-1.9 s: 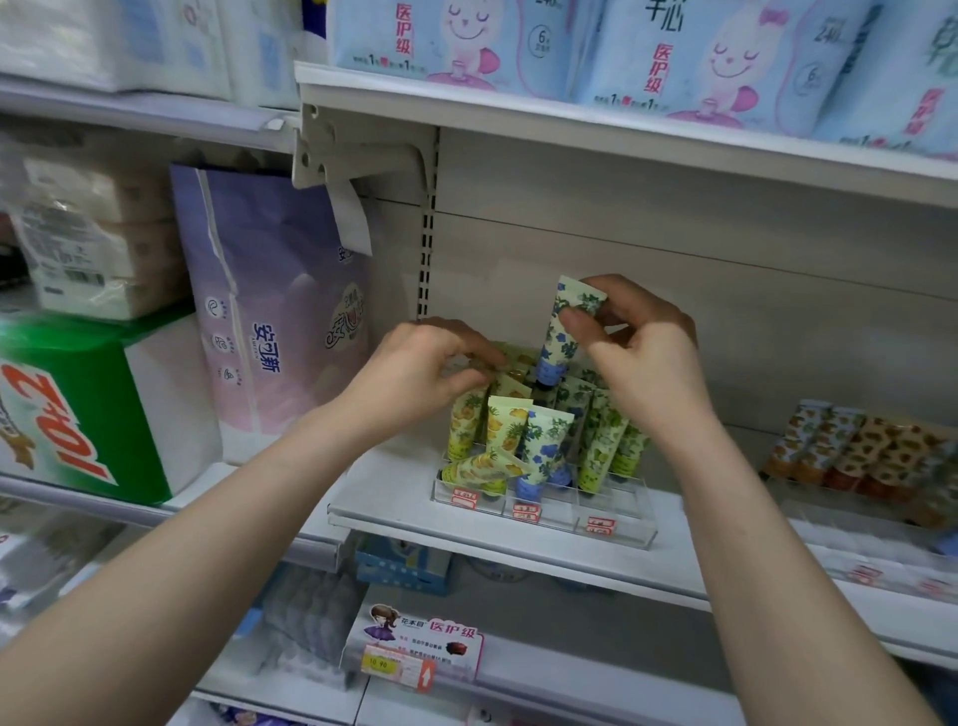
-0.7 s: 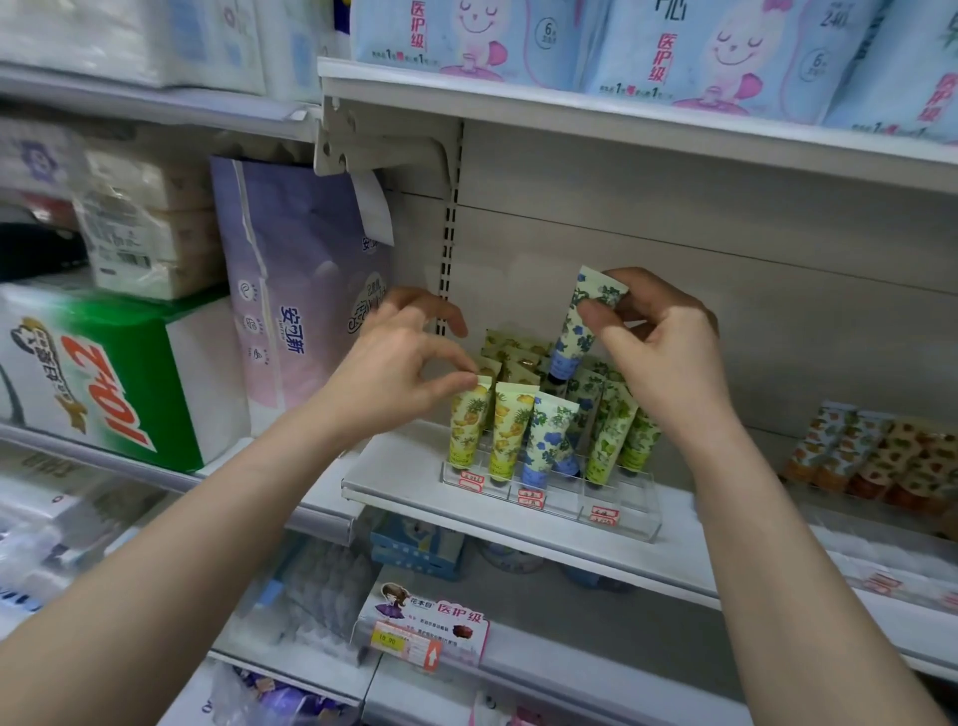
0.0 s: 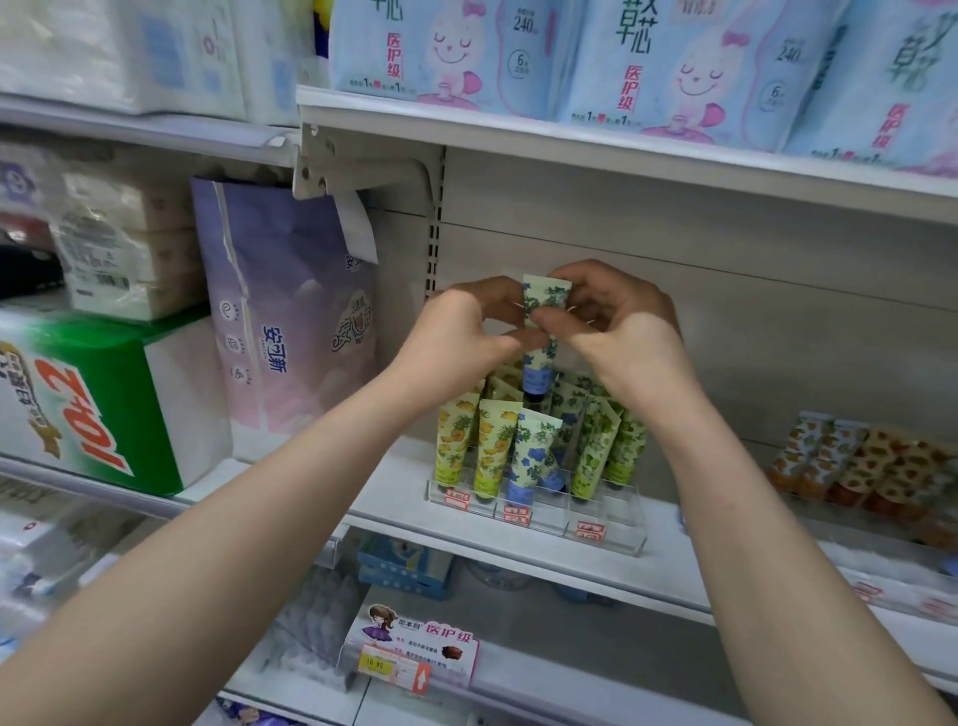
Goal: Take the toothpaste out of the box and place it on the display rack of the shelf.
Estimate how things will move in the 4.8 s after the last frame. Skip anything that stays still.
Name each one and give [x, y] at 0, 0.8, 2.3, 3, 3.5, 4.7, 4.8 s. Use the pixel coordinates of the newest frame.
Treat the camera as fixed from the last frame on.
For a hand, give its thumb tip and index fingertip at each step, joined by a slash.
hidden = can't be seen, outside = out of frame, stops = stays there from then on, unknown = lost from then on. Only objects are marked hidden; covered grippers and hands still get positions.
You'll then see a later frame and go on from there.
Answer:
blueberry-print tube with blue end: [540, 335] [493, 296] [494, 316] [524, 313] [542, 320] [497, 291] [497, 290]
blueberry-print tube with blue end: [563, 431] [563, 431] [564, 432] [583, 382] [583, 334] [537, 404] [537, 404]
left hand: [543, 335]/[542, 308] [491, 294]/[477, 290] [495, 309]/[473, 300] [522, 311]/[506, 307] [548, 322]/[522, 315] [501, 294]/[489, 277] [501, 294]/[492, 273]
right hand: [537, 306]/[540, 282] [538, 394]/[526, 383] [542, 471]/[551, 460] [567, 393]/[584, 392] [570, 336]/[601, 340] [535, 396]/[534, 381] [535, 397]/[536, 384]

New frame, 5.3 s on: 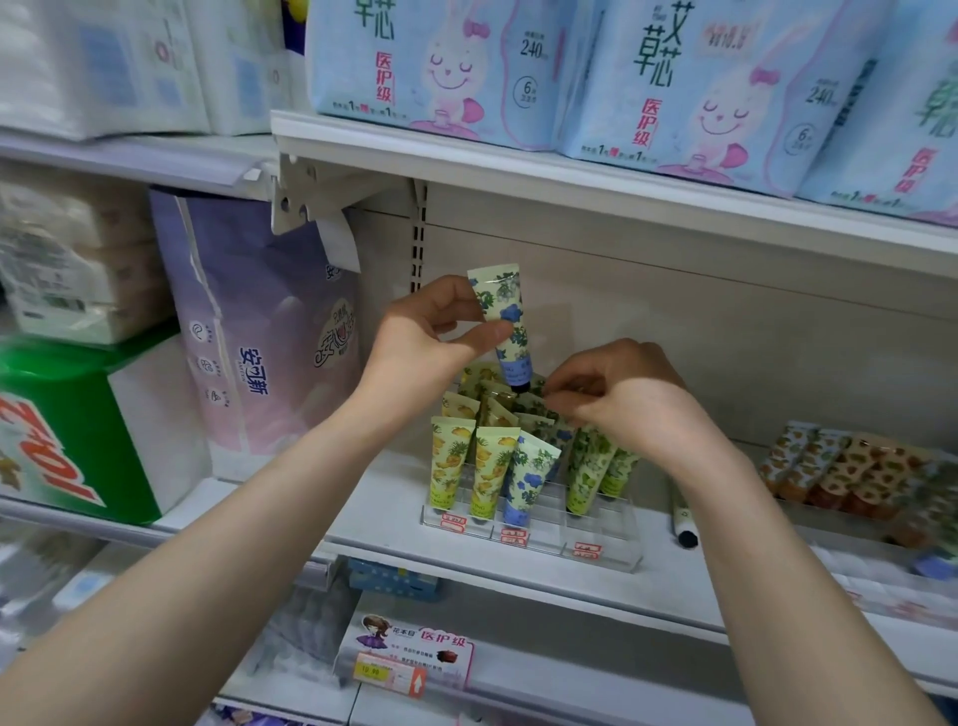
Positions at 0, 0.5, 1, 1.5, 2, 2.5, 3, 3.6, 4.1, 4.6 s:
blueberry-print tube with blue end: [504, 323] [589, 378] [580, 411] [569, 450] [562, 468] [564, 464] [564, 464] [564, 464] hidden hidden
blueberry-print tube with blue end: [683, 518] [683, 518] [683, 518] [683, 518] [683, 518] [683, 518] [699, 486] [721, 498] [600, 515] [574, 524]
left hand: [514, 325]/[504, 299] [594, 380]/[587, 347] [561, 395]/[564, 377] [543, 406]/[549, 402] [541, 398]/[548, 397] [583, 376]/[595, 362] [593, 375]/[601, 360] [606, 407]/[609, 389] [553, 409]/[562, 387] [537, 404]/[545, 387]
right hand: [547, 399]/[539, 388] [588, 315]/[584, 309] [580, 363]/[580, 366] [566, 406]/[572, 408] [554, 426]/[563, 425] [696, 429]/[683, 426] [680, 483]/[694, 458] [659, 423]/[658, 428] [579, 457]/[587, 448] [571, 461]/[576, 438]

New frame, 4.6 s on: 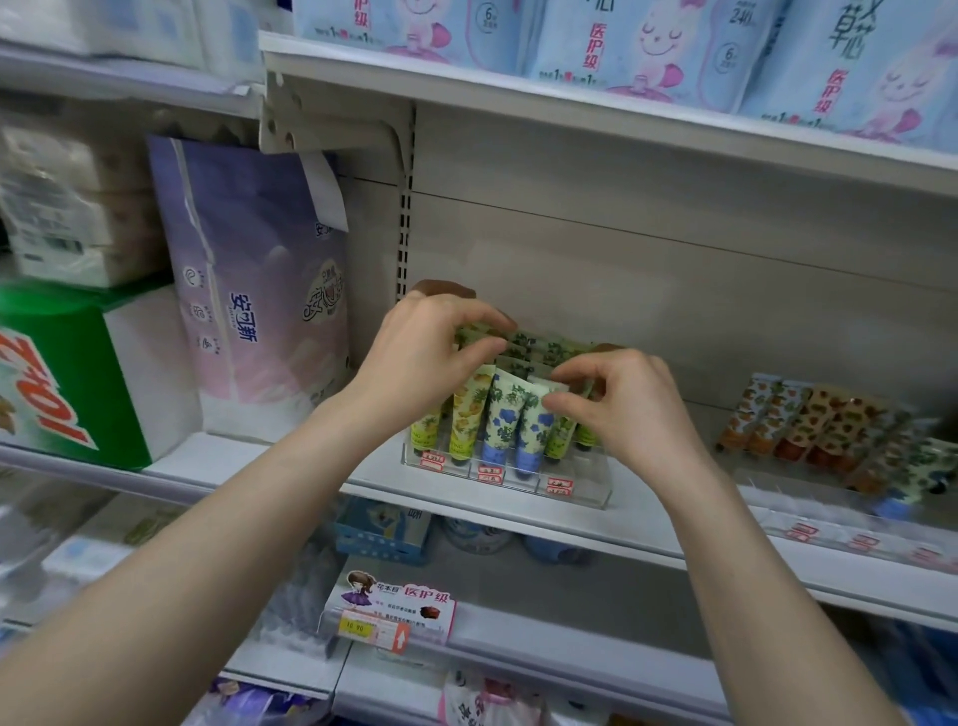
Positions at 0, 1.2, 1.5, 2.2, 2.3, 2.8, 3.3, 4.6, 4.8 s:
left hand: [508, 334]/[516, 320] [470, 364]/[475, 357] [470, 365]/[473, 354] [503, 367]/[506, 357] [507, 365]/[513, 353] [703, 382]/[718, 360] outside outside outside/[957, 457]
right hand: [541, 393]/[547, 374] [509, 373]/[508, 370] [507, 375]/[505, 356] [553, 387]/[553, 382] [557, 381]/[555, 372] [701, 389]/[698, 362] outside outside outside

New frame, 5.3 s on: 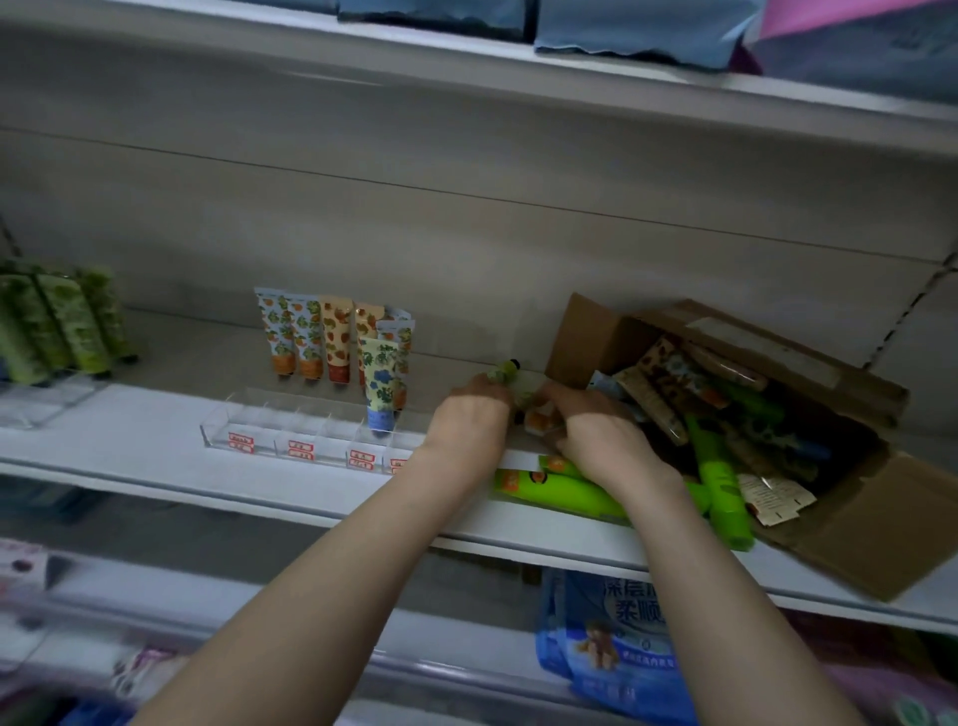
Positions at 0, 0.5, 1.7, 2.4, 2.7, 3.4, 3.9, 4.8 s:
small light-green patterned tube: [501, 401] [506, 363] [249, 316] [207, 319] [213, 323] [137, 335] [81, 313] [72, 340]
pale-blue tube with orange end: [539, 419] [572, 365] [325, 315] [259, 336] [262, 342] hidden hidden [267, 343]
left hand: [489, 415]/[497, 409] [515, 406]/[499, 375] [237, 338]/[234, 333] [179, 335]/[166, 321] [185, 340]/[170, 330] [107, 356]/[74, 341] outside outside
right hand: [558, 428]/[535, 396] [582, 366]/[615, 372] [310, 296]/[321, 293] [259, 319]/[270, 336] [256, 331]/[260, 344] [83, 297]/[99, 306] [37, 263]/[44, 267] [29, 299]/[32, 292]

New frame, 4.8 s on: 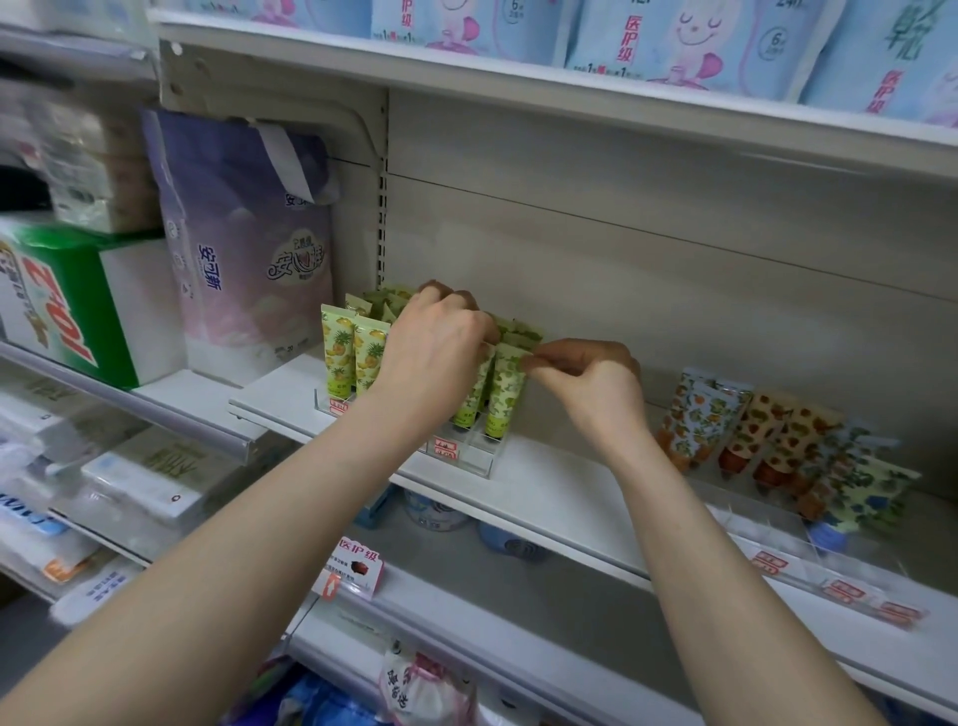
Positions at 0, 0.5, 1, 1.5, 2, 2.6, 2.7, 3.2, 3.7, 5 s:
left hand: [475, 335]/[493, 331] [479, 330]/[491, 321] [569, 337]/[582, 316] [809, 391]/[833, 358] outside outside outside outside outside outside
right hand: [524, 360]/[525, 353] [527, 360]/[525, 351] [629, 355]/[620, 348] [898, 426]/[885, 405] outside outside outside outside outside outside

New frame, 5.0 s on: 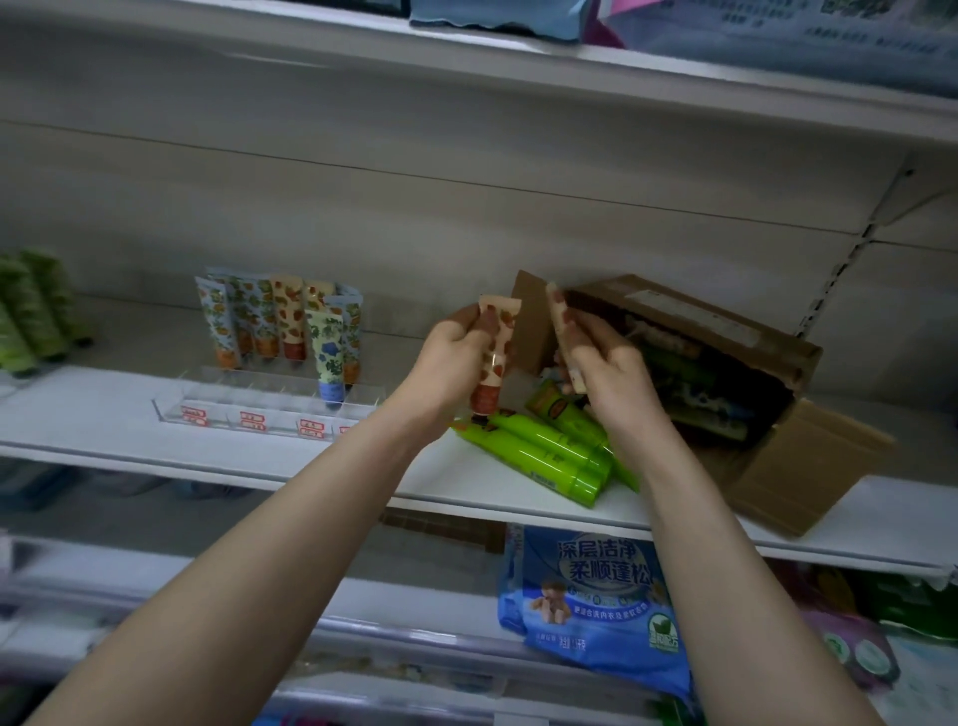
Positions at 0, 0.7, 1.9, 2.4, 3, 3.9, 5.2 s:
strawberry-print tube with red end: [493, 355] [341, 342] [245, 308] [262, 313] [258, 310] [256, 325] [267, 326]
strawberry-print tube with red end: [566, 340] [422, 330] [279, 309] [294, 321] [294, 324] [288, 325] [303, 328]
left hand: [488, 311]/[514, 321] [333, 297]/[338, 307] [253, 257]/[262, 260] [263, 260]/[275, 264] [253, 258]/[267, 263] [256, 266]/[271, 269] [552, 366]/[563, 356]
right hand: [566, 322]/[551, 319] [418, 295]/[412, 285] [280, 266]/[277, 263] [293, 276]/[297, 277] [287, 276]/[289, 276] [298, 278]/[295, 275] [597, 383]/[590, 368]

